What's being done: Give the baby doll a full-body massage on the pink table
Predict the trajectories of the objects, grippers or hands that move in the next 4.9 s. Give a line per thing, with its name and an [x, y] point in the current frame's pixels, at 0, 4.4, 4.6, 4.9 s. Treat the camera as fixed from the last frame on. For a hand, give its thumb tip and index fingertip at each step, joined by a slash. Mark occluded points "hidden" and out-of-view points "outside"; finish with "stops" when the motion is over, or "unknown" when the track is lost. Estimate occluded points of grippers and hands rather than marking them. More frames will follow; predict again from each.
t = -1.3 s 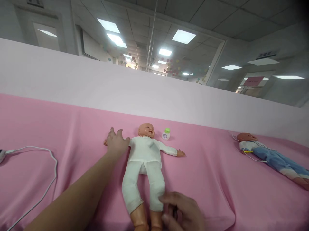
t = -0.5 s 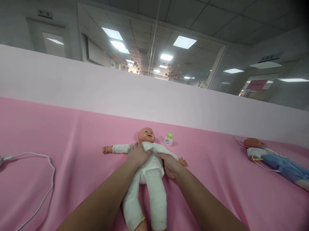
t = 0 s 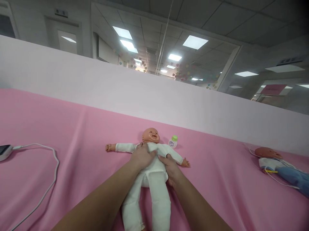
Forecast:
right hand: [158, 155]/[163, 155] [167, 159]/[168, 159] [168, 184]/[166, 194] [158, 193]/[154, 203]

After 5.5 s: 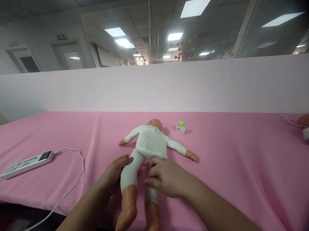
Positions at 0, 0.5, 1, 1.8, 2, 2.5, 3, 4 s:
left hand: [135, 158]/[136, 163] [141, 169]/[140, 168] [146, 171]/[153, 161] [147, 163]/[150, 162] [145, 162]/[150, 151] [149, 158]/[151, 152] unknown
right hand: [144, 182]/[147, 186] [149, 176]/[152, 181] [154, 166]/[156, 170] [154, 160]/[149, 161] [153, 158]/[148, 152] [153, 157]/[150, 149] [151, 154]/[150, 152] [153, 151]/[151, 144]

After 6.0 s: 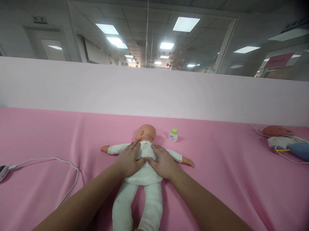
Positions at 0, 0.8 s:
left hand: [145, 158]/[140, 144] [139, 147]/[141, 153]

